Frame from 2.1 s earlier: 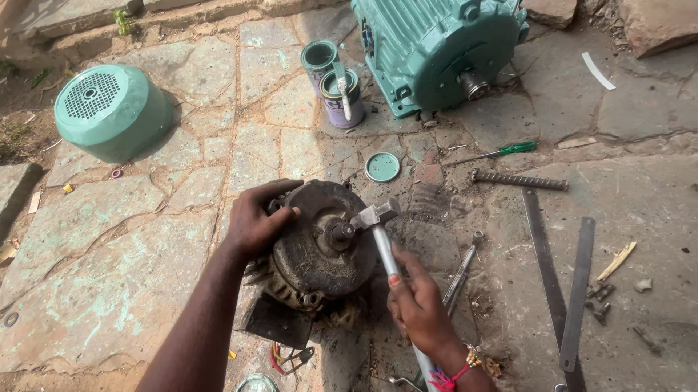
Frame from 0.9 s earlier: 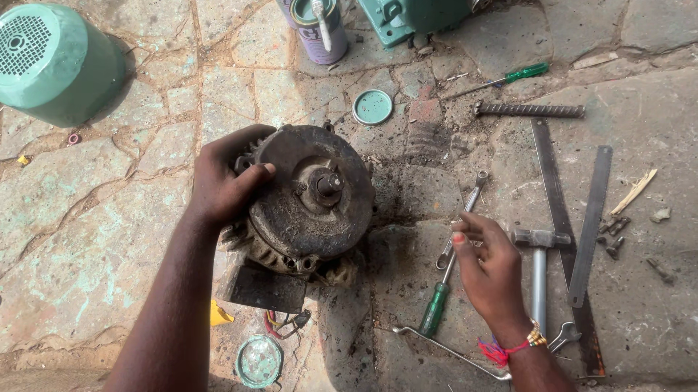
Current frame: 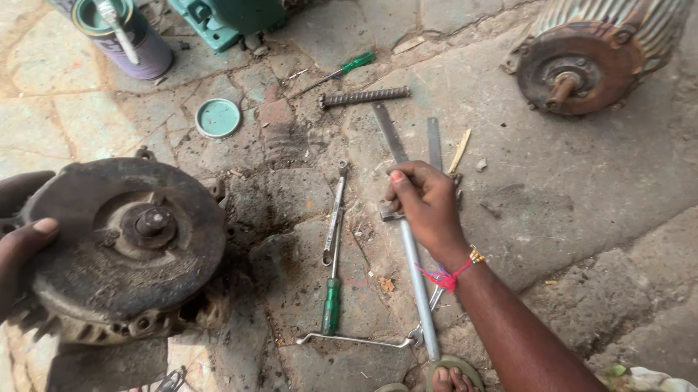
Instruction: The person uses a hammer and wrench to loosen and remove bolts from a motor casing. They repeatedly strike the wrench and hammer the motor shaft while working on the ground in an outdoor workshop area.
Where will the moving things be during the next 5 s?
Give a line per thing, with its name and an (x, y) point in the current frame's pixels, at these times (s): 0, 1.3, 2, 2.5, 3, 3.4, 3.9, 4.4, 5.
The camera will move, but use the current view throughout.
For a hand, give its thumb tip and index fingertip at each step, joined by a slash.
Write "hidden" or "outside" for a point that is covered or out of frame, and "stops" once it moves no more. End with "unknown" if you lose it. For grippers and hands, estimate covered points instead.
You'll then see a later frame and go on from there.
dark grimy electric motor: (120, 256) (195, 267) (186, 265) (193, 271) (194, 274) (195, 273) (196, 274) (198, 269) (198, 269)
short dark bolt: (448, 209) (448, 209) (448, 209) (335, 224) (281, 232) (272, 241) (271, 239) (271, 221) (274, 219)
left hand: (58, 235)/(35, 184) (289, 243)/(247, 192) (280, 258)/(268, 187) (267, 265)/(260, 203) (278, 251)/(257, 210) (279, 252)/(257, 196) (281, 246)/(257, 195) (277, 228)/(260, 191) (265, 218)/(260, 194)
right hand: (394, 180)/(388, 178) (324, 220)/(323, 226) (448, 221)/(445, 202) (357, 223)/(356, 205) (306, 229)/(308, 220) (294, 239)/(293, 235) (292, 232)/(290, 225) (286, 213)/(284, 213) (293, 219)/(290, 213)

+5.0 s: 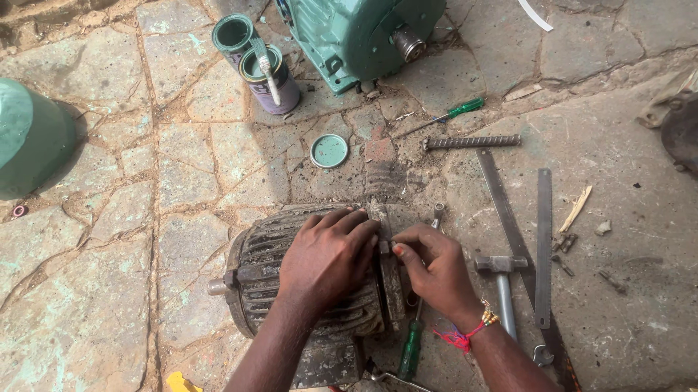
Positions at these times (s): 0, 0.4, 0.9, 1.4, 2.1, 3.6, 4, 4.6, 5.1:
short dark bolt: hidden hidden hidden hidden hidden (568, 271) (416, 319) (407, 322) (399, 324)
left hand: (375, 244)/(371, 221) (373, 247)/(383, 223) (365, 243)/(378, 222) (368, 239)/(375, 222) (368, 234)/(376, 219) (334, 208)/(329, 216) (332, 208)/(329, 213) (329, 208)/(326, 213) (316, 208)/(320, 208)
right hand: (396, 249)/(394, 242) (399, 258)/(393, 246) (398, 250)/(401, 250) (396, 241)/(407, 258) (397, 238)/(412, 257) (569, 268)/(568, 263) (426, 315)/(428, 306) (414, 329)/(414, 318) (404, 327)/(402, 323)

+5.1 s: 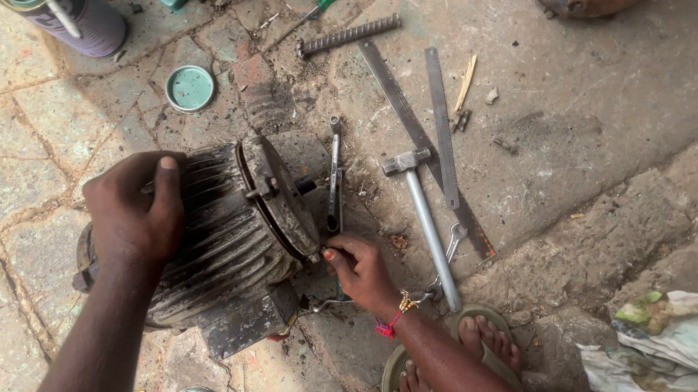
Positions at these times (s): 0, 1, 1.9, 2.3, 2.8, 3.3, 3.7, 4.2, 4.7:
dark grimy electric motor: (207, 240) (214, 241) (210, 237) (213, 223) (216, 223) (218, 223) (220, 223) (191, 232) (175, 236)
ribbed steel rod: (349, 35) (349, 35) (349, 35) (349, 35) (349, 35) (349, 35) (347, 38) (364, 116) (352, 200)
right hand: (327, 252)/(325, 249) (323, 247)/(330, 271) (326, 244)/(333, 267) (314, 236)/(319, 256) unknown

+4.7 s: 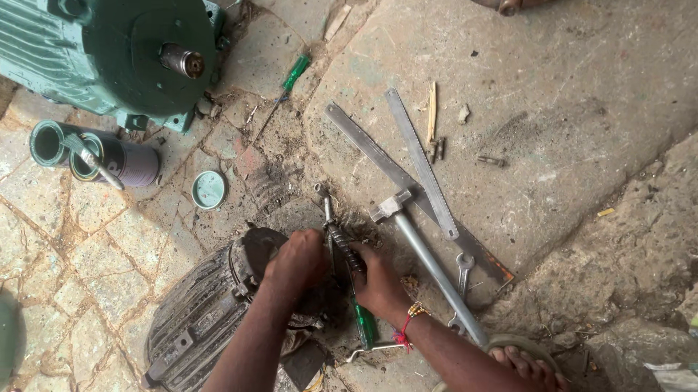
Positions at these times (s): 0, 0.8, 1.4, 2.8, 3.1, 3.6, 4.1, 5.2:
dark grimy electric motor: (224, 310) (233, 328) (232, 326) (233, 335) (230, 332) (226, 335) (225, 336) (213, 347)
metal-handled hammer: (430, 265) (430, 265) (430, 265) (348, 334) (387, 298) (362, 320) (319, 363) (334, 286)
left hand: (315, 247)/(317, 248) (298, 285)/(306, 278) (291, 277)/(302, 268) (257, 302)/(199, 264) (257, 304)/(200, 271) (254, 305)/(204, 271) (254, 303)/(198, 263) (254, 308)/(206, 273)
right hand: (357, 275)/(352, 244) (325, 330)/(315, 293) (353, 304)/(347, 283) (345, 300)/(343, 265) (385, 262)/(390, 235) (367, 269)/(370, 250) (334, 295)/(329, 277) (444, 147)/(451, 129)

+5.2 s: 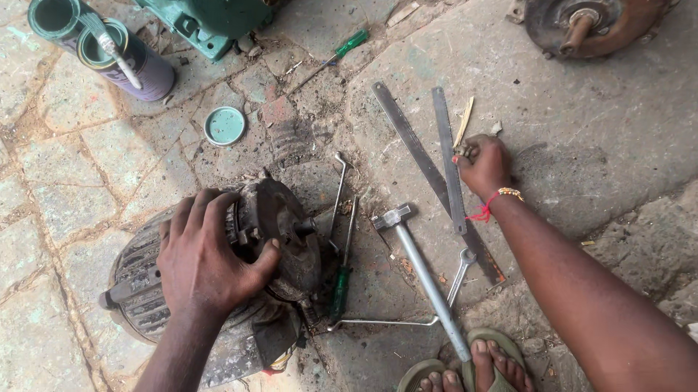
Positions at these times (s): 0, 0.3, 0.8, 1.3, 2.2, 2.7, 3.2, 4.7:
dark grimy electric motor: (218, 272) (216, 270) (212, 250) (213, 261) (214, 273) (215, 273) (213, 268) (211, 273)
short dark bolt: (469, 151) (486, 148) (276, 175) (274, 175) (267, 169) (271, 173) stops
right hand: (456, 158)/(468, 144) (471, 146)/(479, 140) (281, 173)/(284, 165) (280, 178)/(278, 174) (271, 163)/(291, 176) (274, 169)/(289, 171) (279, 172)/(288, 172) (277, 168)/(296, 175)

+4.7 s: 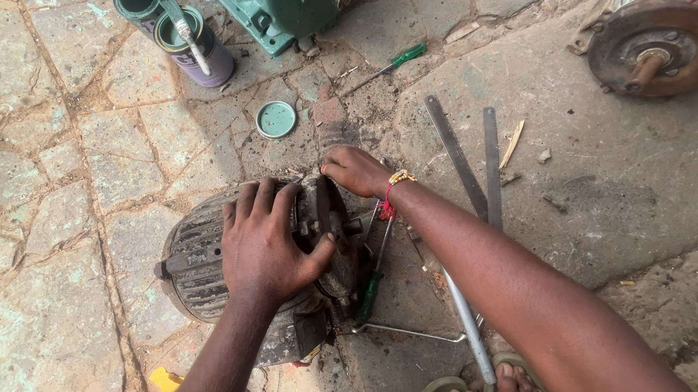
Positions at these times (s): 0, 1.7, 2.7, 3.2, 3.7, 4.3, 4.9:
dark grimy electric motor: (260, 259) hidden hidden (280, 214) (262, 235) (269, 241) (287, 234)
dark bolt: (555, 203) hidden hidden hidden (562, 204) (380, 229) (369, 229)
right hand: (323, 166)/(339, 176) (331, 139)/(344, 149) unknown

